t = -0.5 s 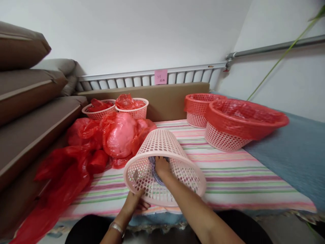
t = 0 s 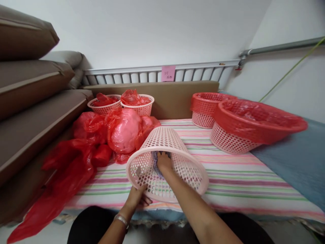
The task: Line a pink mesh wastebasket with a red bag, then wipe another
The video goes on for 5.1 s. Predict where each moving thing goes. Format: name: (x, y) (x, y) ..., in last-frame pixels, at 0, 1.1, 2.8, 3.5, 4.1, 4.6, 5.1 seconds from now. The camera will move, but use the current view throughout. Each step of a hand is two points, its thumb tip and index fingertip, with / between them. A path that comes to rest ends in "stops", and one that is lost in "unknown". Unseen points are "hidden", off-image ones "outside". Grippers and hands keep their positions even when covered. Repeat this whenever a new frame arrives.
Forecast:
pink mesh wastebasket: (167, 163) (167, 162) (161, 160) (158, 160) (162, 161) (171, 161) (167, 159)
purple-grey cleaning cloth: (158, 163) (156, 160) (154, 162) (147, 190) (156, 189) (161, 190) (159, 190)
left hand: (147, 182)/(147, 183) (147, 181)/(148, 185) (143, 185)/(145, 189) (142, 184)/(144, 188) (139, 182)/(139, 173) (150, 183)/(153, 177) (147, 185)/(151, 188)
right hand: (160, 157)/(158, 154) (157, 150)/(157, 143) (155, 154)/(153, 152) (151, 186)/(148, 184) (159, 186)/(154, 182) (164, 187)/(158, 181) (163, 186)/(158, 182)

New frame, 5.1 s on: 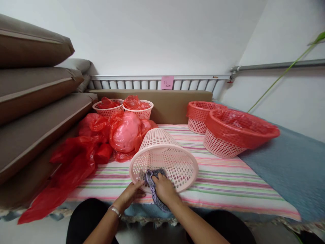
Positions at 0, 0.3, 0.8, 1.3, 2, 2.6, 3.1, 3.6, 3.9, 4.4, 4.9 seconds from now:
pink mesh wastebasket: (162, 158) (161, 158) (156, 159) (158, 159) (158, 160) (154, 159) (154, 160) (154, 160) (152, 159) (152, 159) (155, 160)
purple-grey cleaning cloth: (154, 186) (154, 186) (151, 185) (149, 187) (148, 165) (145, 183) (146, 167) (145, 164) (141, 183) (142, 182) (146, 163)
left hand: (143, 179)/(147, 183) (138, 178)/(137, 178) (137, 179)/(138, 184) (144, 182)/(146, 197) (144, 181)/(146, 199) (140, 181)/(141, 189) (139, 178)/(139, 194) (138, 178)/(138, 194) (139, 180)/(139, 190) (140, 180)/(139, 189) (138, 180)/(138, 194)
right hand: (158, 182)/(153, 179) (158, 183)/(153, 180) (154, 184)/(151, 181) (153, 182)/(149, 179) (149, 153)/(148, 150) (150, 182)/(147, 179) (149, 162)/(146, 160) (147, 156)/(145, 153) (145, 179)/(142, 178) (146, 177)/(143, 176) (148, 150)/(147, 145)

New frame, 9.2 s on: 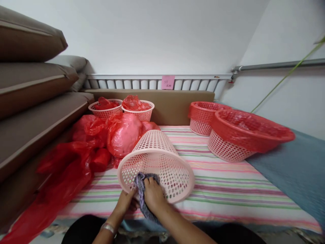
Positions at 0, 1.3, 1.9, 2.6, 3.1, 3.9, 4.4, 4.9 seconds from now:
pink mesh wastebasket: (155, 164) (153, 164) (164, 164) (162, 166) (162, 164) (160, 167) (157, 165) (157, 164)
purple-grey cleaning cloth: (144, 191) (142, 197) (160, 194) (153, 168) (152, 193) (148, 185) (146, 181) (145, 190)
left hand: (138, 184)/(138, 193) (134, 182)/(135, 191) (155, 194)/(158, 201) (152, 191)/(157, 215) (155, 195)/(156, 202) (141, 188)/(143, 205) (142, 188)/(143, 192) (143, 187)/(143, 188)
right hand: (149, 186)/(145, 184) (148, 194)/(143, 192) (165, 190)/(161, 188) (152, 152)/(150, 145) (158, 189)/(154, 187) unknown

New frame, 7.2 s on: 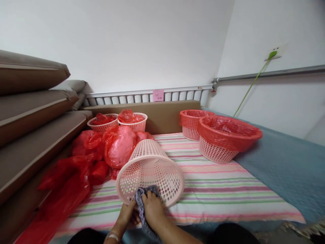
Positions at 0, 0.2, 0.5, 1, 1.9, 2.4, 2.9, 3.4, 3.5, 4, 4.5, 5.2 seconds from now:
pink mesh wastebasket: hidden hidden (151, 171) (150, 171) (154, 174) (152, 173) (150, 172) (151, 172) (151, 172) (152, 171) (160, 172) (155, 174)
purple-grey cleaning cloth: (143, 205) (143, 205) (143, 201) (145, 205) (146, 176) (145, 180) (144, 199) (143, 200) (143, 200) (146, 200) (157, 201) (147, 179)
right hand: (148, 201)/(144, 198) (148, 201)/(144, 199) (148, 195)/(145, 192) (150, 199)/(146, 196) (146, 163)/(145, 158) (148, 176)/(146, 175) (148, 193)/(145, 191) (148, 195)/(145, 193) (148, 195)/(145, 193) (151, 194)/(148, 193) (162, 195)/(159, 193) (146, 162)/(145, 157)

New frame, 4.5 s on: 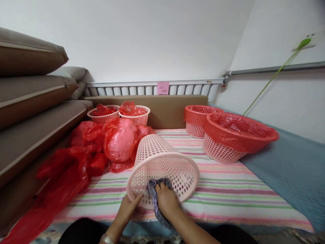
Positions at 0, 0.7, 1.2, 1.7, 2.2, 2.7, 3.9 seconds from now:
pink mesh wastebasket: (161, 169) (155, 170) (155, 167) stops
purple-grey cleaning cloth: (156, 197) (146, 174) (148, 179) (148, 197) (149, 176) (145, 183) (144, 181)
left hand: (146, 192)/(144, 190) (136, 189)/(138, 205) (136, 188)/(136, 205) (136, 189)/(137, 207) (136, 188)/(137, 208) (135, 187)/(136, 207) (133, 187)/(138, 193)
right hand: (162, 192)/(158, 189) (146, 157)/(146, 152) (146, 159)/(147, 155) (152, 193)/(149, 190) (145, 156)/(147, 151) (146, 174)/(144, 171) (143, 163)/(142, 160)

